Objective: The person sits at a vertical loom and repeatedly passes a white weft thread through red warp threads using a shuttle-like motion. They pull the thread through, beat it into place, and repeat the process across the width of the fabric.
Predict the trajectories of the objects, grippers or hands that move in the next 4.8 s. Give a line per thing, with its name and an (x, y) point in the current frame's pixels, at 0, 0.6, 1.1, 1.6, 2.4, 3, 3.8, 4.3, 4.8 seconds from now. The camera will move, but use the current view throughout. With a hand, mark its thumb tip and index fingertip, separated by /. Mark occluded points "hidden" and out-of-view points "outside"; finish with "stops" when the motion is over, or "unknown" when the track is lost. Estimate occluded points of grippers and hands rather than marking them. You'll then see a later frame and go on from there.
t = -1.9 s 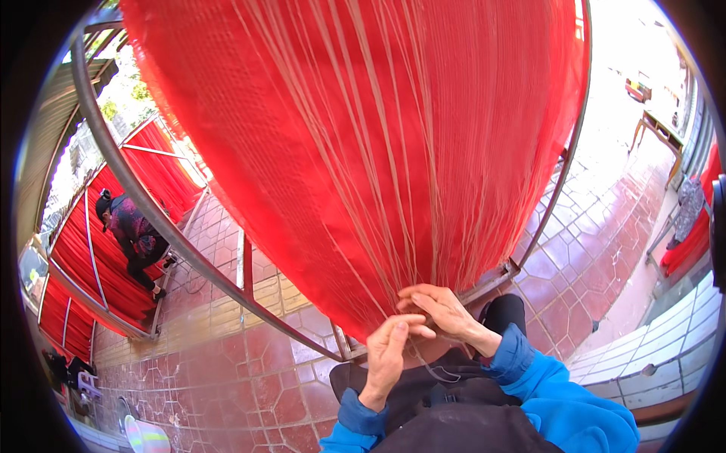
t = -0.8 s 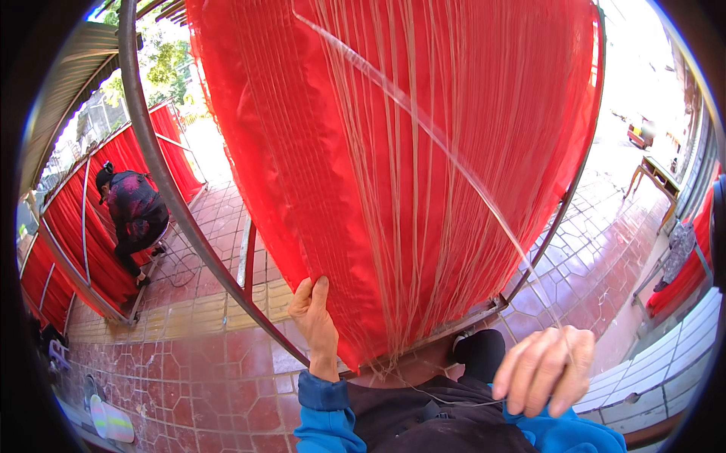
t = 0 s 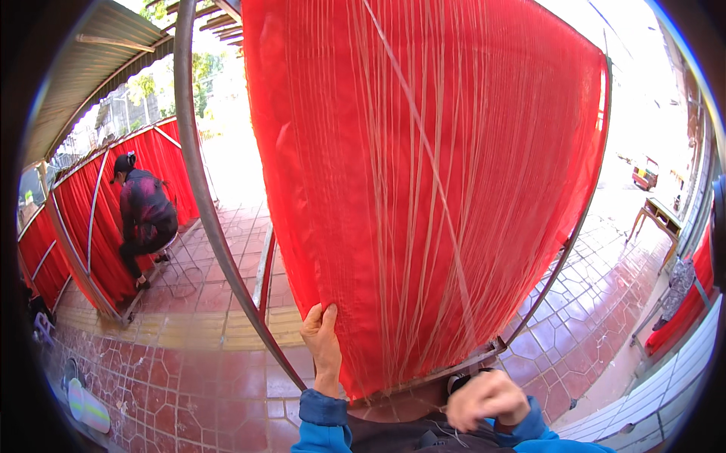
red fabric sheet with pale strands: (414, 176) (399, 263) (402, 281) (402, 284) (407, 260) (415, 241) (418, 209) (426, 188) (422, 188)
white thread: (437, 181) (417, 338) hidden hidden hidden hidden hidden hidden hidden
white thread: hidden hidden (382, 355) (380, 372) (407, 354) (471, 282) (540, 158) (490, 243) (444, 303)
left hand: (332, 306)/(335, 305) (348, 326)/(346, 314) (378, 348)/(374, 340) (369, 351)/(367, 341) (355, 345)/(354, 349) stops
right hand: (481, 412)/(465, 423) (414, 369)/(410, 362) (389, 363)/(384, 358) (385, 378)/(380, 377) (452, 400)/(444, 400) (620, 419)/(616, 430) unknown

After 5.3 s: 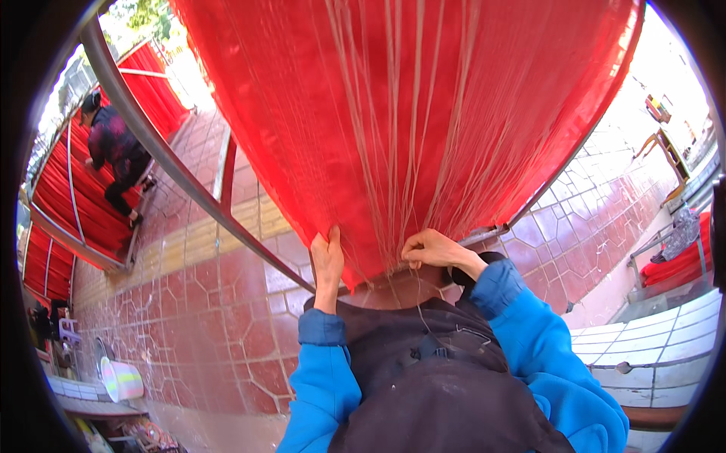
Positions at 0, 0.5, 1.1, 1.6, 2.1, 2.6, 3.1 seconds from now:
red fabric sheet with pale strands: (408, 119) (387, 145) (389, 142) (394, 131) (405, 65) (425, 4) (425, 4)
white thread: (406, 215) (418, 226) hidden hidden hidden hidden hidden
white thread: hidden hidden (361, 240) (373, 240) (432, 197) (382, 215) (378, 157)
left hand: (335, 227)/(335, 224) (342, 237)/(344, 236) (350, 241)/(350, 236) (344, 238)/(343, 233) (345, 233)/(341, 227) (352, 248)/(372, 229) (440, 300)/(456, 291)
right hand: (407, 256)/(407, 261) (412, 264)/(414, 243) (365, 243)/(364, 242) (393, 262)/(393, 265) (561, 368)/(552, 364) (483, 402)/(481, 399) (441, 208)/(397, 220)

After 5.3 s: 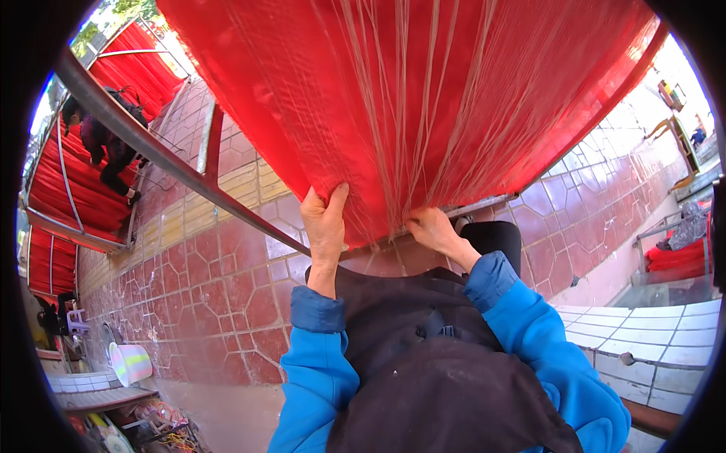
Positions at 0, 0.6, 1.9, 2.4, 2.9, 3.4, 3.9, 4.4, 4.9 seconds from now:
red fabric sheet with pale strands: (408, 102) (404, 103) (414, 95) (414, 95) (420, 47) (424, 31) outside (421, 6) (408, 71)
white thread: hidden (372, 209) (351, 179) (337, 157) (360, 86) hidden hidden (368, 191) (409, 150)
left hand: (344, 185)/(344, 175) (355, 198)/(354, 190) (319, 207)/(335, 185) (357, 233)/(362, 219) (304, 163)/(294, 151) (312, 164)/(316, 165) (321, 155)/(324, 158) (313, 161)/(314, 168) (329, 164)/(330, 154)
right hand: (410, 225)/(407, 214) (379, 216)/(377, 212) (397, 305)/(394, 301) (349, 177)/(326, 184) (413, 217)/(368, 230) (667, 403)/(645, 421) unknown

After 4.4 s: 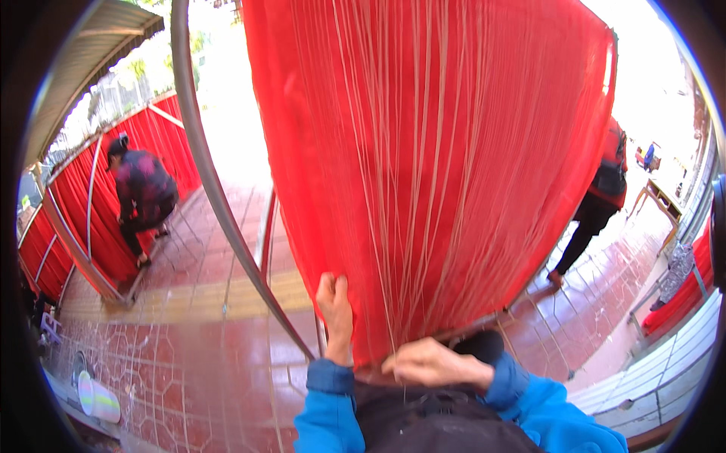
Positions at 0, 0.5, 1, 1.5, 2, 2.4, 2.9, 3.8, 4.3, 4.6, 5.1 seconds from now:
red fabric sheet with pale strands: (425, 164) (415, 215) (410, 225) (412, 226) (415, 223) (413, 229) (412, 233) (420, 205) (428, 160) (431, 152) (437, 150)
white thread: (386, 300) (412, 277) hidden hidden hidden hidden hidden hidden hidden hidden hidden
white thread: hidden hidden (375, 307) (384, 309) (382, 316) (384, 323) (389, 330) (408, 304) (467, 237) (539, 139) (581, 95)
left hand: (341, 278)/(342, 284) (355, 282)/(355, 274) (358, 293)/(359, 288) (368, 296)/(365, 288) (371, 301)/(370, 293) (373, 305)/(373, 301) (372, 308)/(372, 302) (365, 305)/(365, 300) (365, 300)/(366, 296) (364, 297)/(363, 293) (360, 296)/(352, 286)
right hand: (401, 371)/(390, 371) (407, 300)/(406, 292) (378, 311)/(376, 307) (387, 313)/(386, 310) (385, 321)/(384, 315) (387, 327)/(386, 323) (394, 331)/(391, 333) (456, 354)/(454, 357) (594, 411)/(585, 413) (655, 424)/(641, 437) unknown

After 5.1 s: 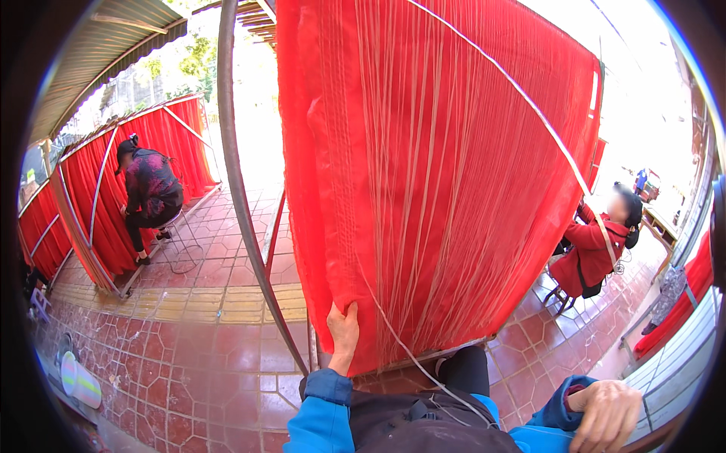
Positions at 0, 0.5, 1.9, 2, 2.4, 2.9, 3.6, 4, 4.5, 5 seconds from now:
red fabric sheet with pale strands: (431, 176) (402, 230) stops
white thread: (544, 122) (379, 289) (384, 369) (353, 313) (330, 336) (343, 327) (467, 336) (511, 276) hidden hidden
left hand: (353, 302)/(347, 293) (381, 315)/(413, 291) (388, 393)/(394, 386) (390, 372)/(399, 364) (381, 388)/(386, 385) (388, 407)/(387, 406) (363, 407)/(362, 406) (354, 404)/(352, 402) (366, 383)/(364, 380) (378, 396)/(374, 395)
right hand: (624, 443)/outside (430, 391)/(431, 393) (376, 361)/(375, 366) (380, 361)/(378, 366) (392, 374)/(388, 370) (381, 370)/(373, 367) (475, 303)/(474, 322) (505, 289)/(502, 306) (453, 298)/(445, 299) (356, 291)/(358, 282)

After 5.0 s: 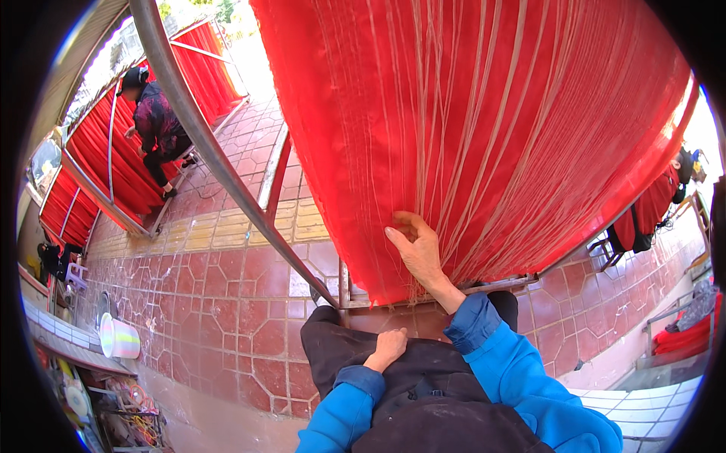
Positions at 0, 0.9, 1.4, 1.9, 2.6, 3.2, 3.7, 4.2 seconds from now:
red fabric sheet with pale strands: (454, 136) (454, 136) (454, 136) (454, 136) (490, 103) (489, 70) (498, 56) (485, 47)
white thread: hidden (377, 201) (386, 231) (389, 212) (458, 223) (480, 205) (547, 177) hidden
left hand: (406, 338)/(402, 336) (380, 211)/(380, 210) (386, 252)/(385, 252) (333, 203)/(329, 190) (344, 199)/(350, 192) (341, 166)/(348, 153) (353, 158)/(352, 144) (324, 153)/(332, 159)
right hand: (389, 232)/(393, 217) (417, 264)/(412, 260) (394, 234)/(388, 229) (388, 232)/(377, 240) (477, 320)/(458, 325) (527, 330)/(503, 336) (616, 379)/(581, 375) unknown

